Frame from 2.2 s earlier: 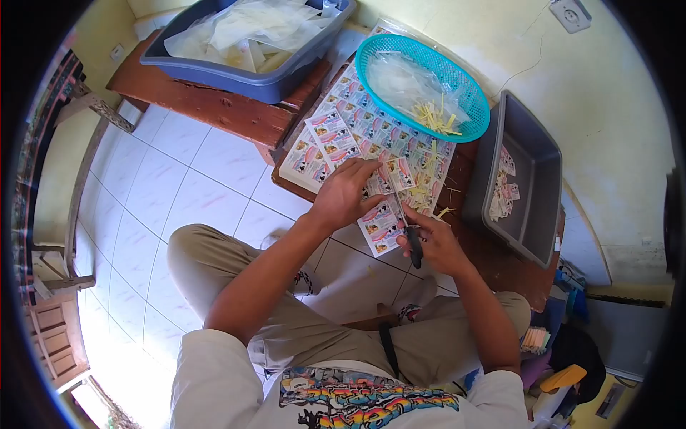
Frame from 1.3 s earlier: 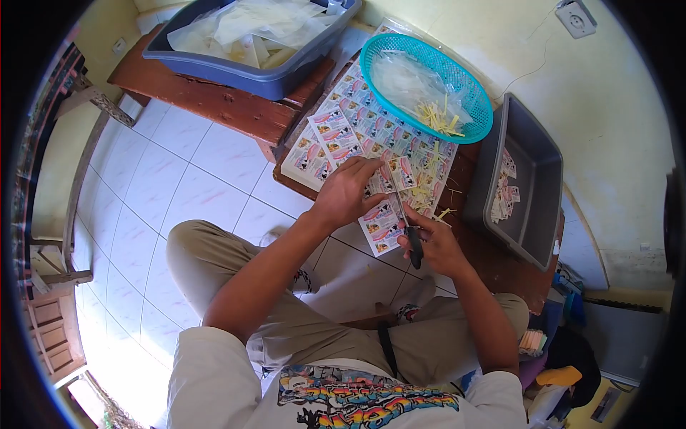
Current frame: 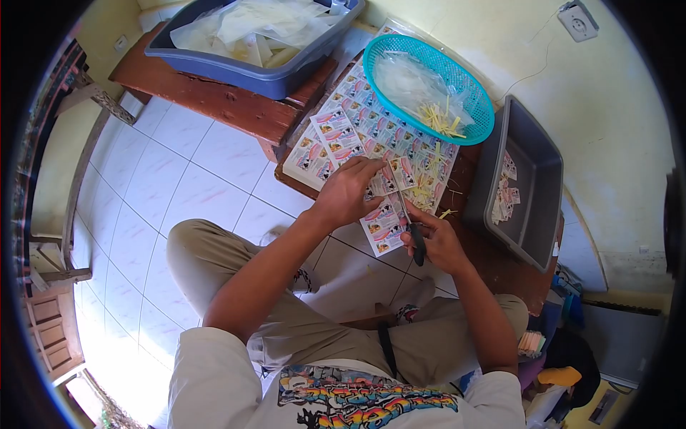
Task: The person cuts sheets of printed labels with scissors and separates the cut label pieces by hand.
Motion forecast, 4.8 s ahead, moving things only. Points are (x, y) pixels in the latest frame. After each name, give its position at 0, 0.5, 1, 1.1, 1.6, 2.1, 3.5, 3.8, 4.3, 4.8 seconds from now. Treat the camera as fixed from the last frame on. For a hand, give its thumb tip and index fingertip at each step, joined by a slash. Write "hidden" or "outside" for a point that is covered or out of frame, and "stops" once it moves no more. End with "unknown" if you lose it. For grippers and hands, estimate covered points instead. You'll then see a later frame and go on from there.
black-handled scissors: (407, 217) (408, 216) (412, 213) (413, 213) (418, 218) (420, 214) (432, 228) stops
small stack of printed labels: (382, 180) (382, 180) (383, 178) (383, 177) (385, 175) (408, 176) (413, 173) (416, 173) (415, 171) (423, 168)
printed label piece: (403, 174) (403, 173) hidden hidden hidden hidden hidden hidden (420, 176) (431, 170)
left hand: (378, 198)/(385, 162) (378, 198)/(385, 162) (380, 199)/(383, 161) (380, 197)/(382, 159) (382, 187)/(384, 152) (397, 181)/(410, 162) (398, 174)/(416, 159) (401, 174)/(418, 162) (405, 177)/(421, 161) (415, 181)/(437, 156)
right hand: (401, 238)/(404, 202) (401, 238)/(404, 202) (405, 235)/(409, 200) (405, 238)/(409, 203) (419, 247)/(417, 210) (417, 237)/(410, 210) (422, 195)/(429, 172) (418, 188)/(428, 169) (416, 183)/(427, 169) (429, 175)/(435, 167)

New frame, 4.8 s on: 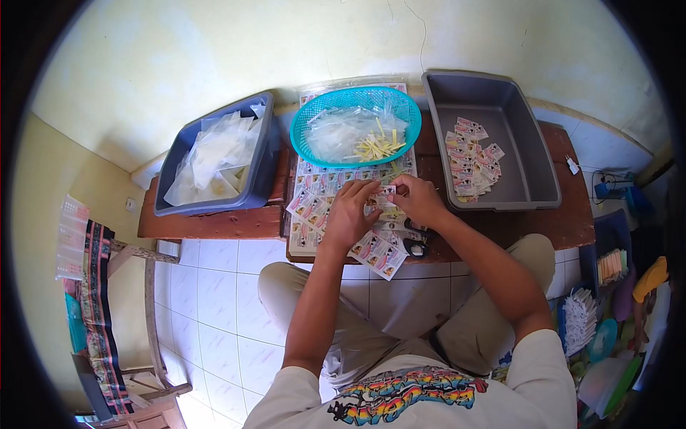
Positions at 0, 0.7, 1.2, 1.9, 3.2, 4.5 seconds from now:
black-handled scissors: (406, 237) (406, 237) (405, 237) (404, 235) (414, 207) (412, 202)
small stack of printed labels: (375, 198) (394, 203) (380, 209) (375, 201) (379, 168) (385, 183)
left hand: (377, 211)/(378, 183) (388, 218)/(388, 192) (377, 224)/(374, 199) (374, 217)/(368, 192) (375, 186)/(375, 161) (377, 197)/(381, 171)
right hand: (389, 198)/(393, 187) (407, 203)/(402, 190) (416, 247)/(406, 215) (418, 249)/(400, 218) (413, 237)/(408, 190) (409, 231)/(408, 184)

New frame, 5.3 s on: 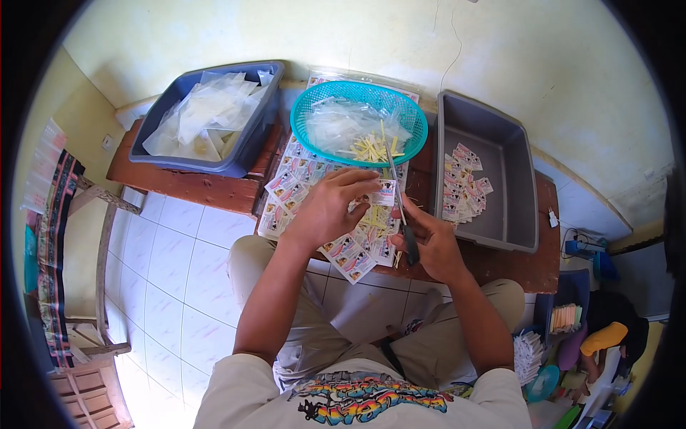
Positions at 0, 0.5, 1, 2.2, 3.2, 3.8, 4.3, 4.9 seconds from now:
black-handled scissors: (402, 212) (402, 208) (398, 207) (409, 208) (414, 203) (410, 215) (399, 228) (399, 232)
small stack of printed labels: (383, 192) (383, 188) (378, 188) (392, 211) (396, 213) (373, 189) (371, 181) (373, 182)
left hand: (366, 204)/(378, 186) (379, 205)/(364, 169) (378, 196)/(364, 175) (378, 206)/(386, 197) (388, 220)/(388, 210) (365, 197)/(364, 179) (368, 196)/(361, 168) (369, 198)/(363, 168)
right hand: (392, 241)/(400, 196) (391, 239)/(403, 192) (387, 239)/(399, 193) (397, 230)/(413, 185) (401, 221)/(419, 180) (394, 236)/(413, 189) (392, 270)/(400, 212) (391, 270)/(399, 214)

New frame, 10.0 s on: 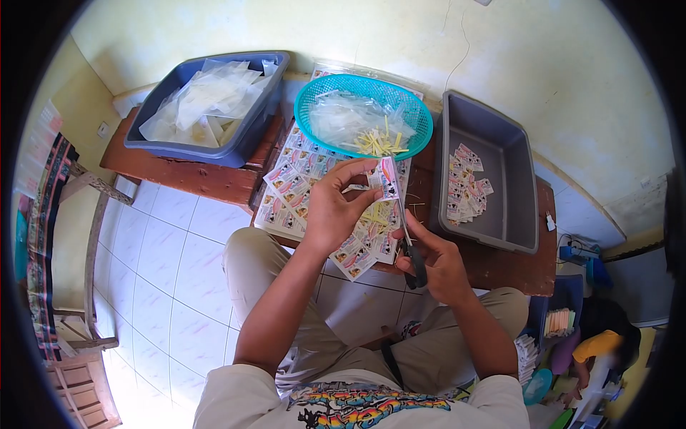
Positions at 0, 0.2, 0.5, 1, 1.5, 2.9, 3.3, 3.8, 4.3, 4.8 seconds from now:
black-handled scissors: (406, 230) (406, 229) (406, 228) (406, 228) (407, 227) (408, 226) (411, 225) (398, 235) (392, 234) (385, 241)
small stack of printed labels: (385, 179) (385, 179) (387, 182) (387, 183) (390, 186) (392, 190) (392, 194) (374, 192) stops
left hand: (379, 195)/(375, 164) (379, 193)/(376, 163) (382, 197)/(379, 166) (381, 199)/(379, 166) (385, 201)/(384, 169) (384, 204)/(386, 173) (386, 207)/(388, 177) (369, 204)/(369, 174) (367, 203)/(365, 176) (362, 203)/(364, 180)
right hand: (397, 264)/(405, 213) (396, 264)/(405, 212) (398, 262)/(407, 210) (397, 262)/(406, 209) (398, 260)/(407, 209) (399, 257)/(409, 206) (401, 255)/(412, 206) (386, 264)/(397, 224) (387, 259)/(391, 224) (389, 264)/(386, 227)

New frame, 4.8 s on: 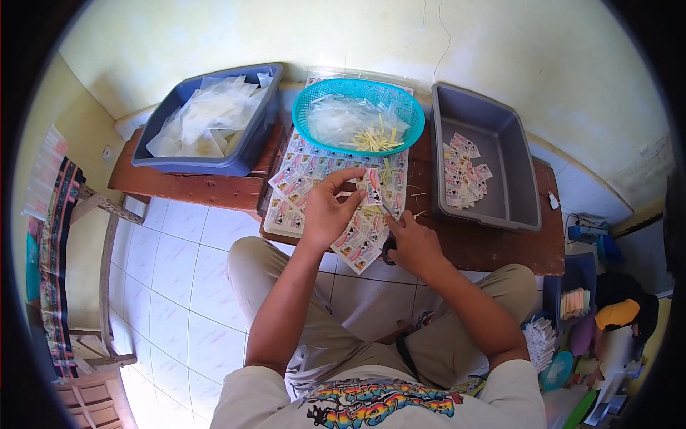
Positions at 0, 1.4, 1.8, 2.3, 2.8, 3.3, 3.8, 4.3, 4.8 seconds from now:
black-handled scissors: (389, 231) (399, 243) (399, 243) (399, 243) (395, 233) (390, 223) (403, 221) (413, 219) (414, 218)
small stack of printed labels: (371, 188) (375, 214) (375, 197) (379, 201) (373, 203) (369, 202) (370, 194) (381, 177) hidden
left hand: (362, 194)/(362, 173) (364, 211)/(377, 197) (374, 210)/(374, 175) (373, 215)/(382, 183) (367, 215)/(373, 186) (364, 215)/(367, 188) (367, 207)/(372, 184) (376, 191)/(380, 175) unknown
right hand: (396, 253)/(389, 218) (389, 204)/(386, 191) (391, 198)/(389, 176) (394, 203)/(394, 180) (395, 252)/(403, 214) (391, 251)/(395, 216) (411, 250)/(405, 211) (402, 256)/(411, 197) (406, 255)/(413, 197)

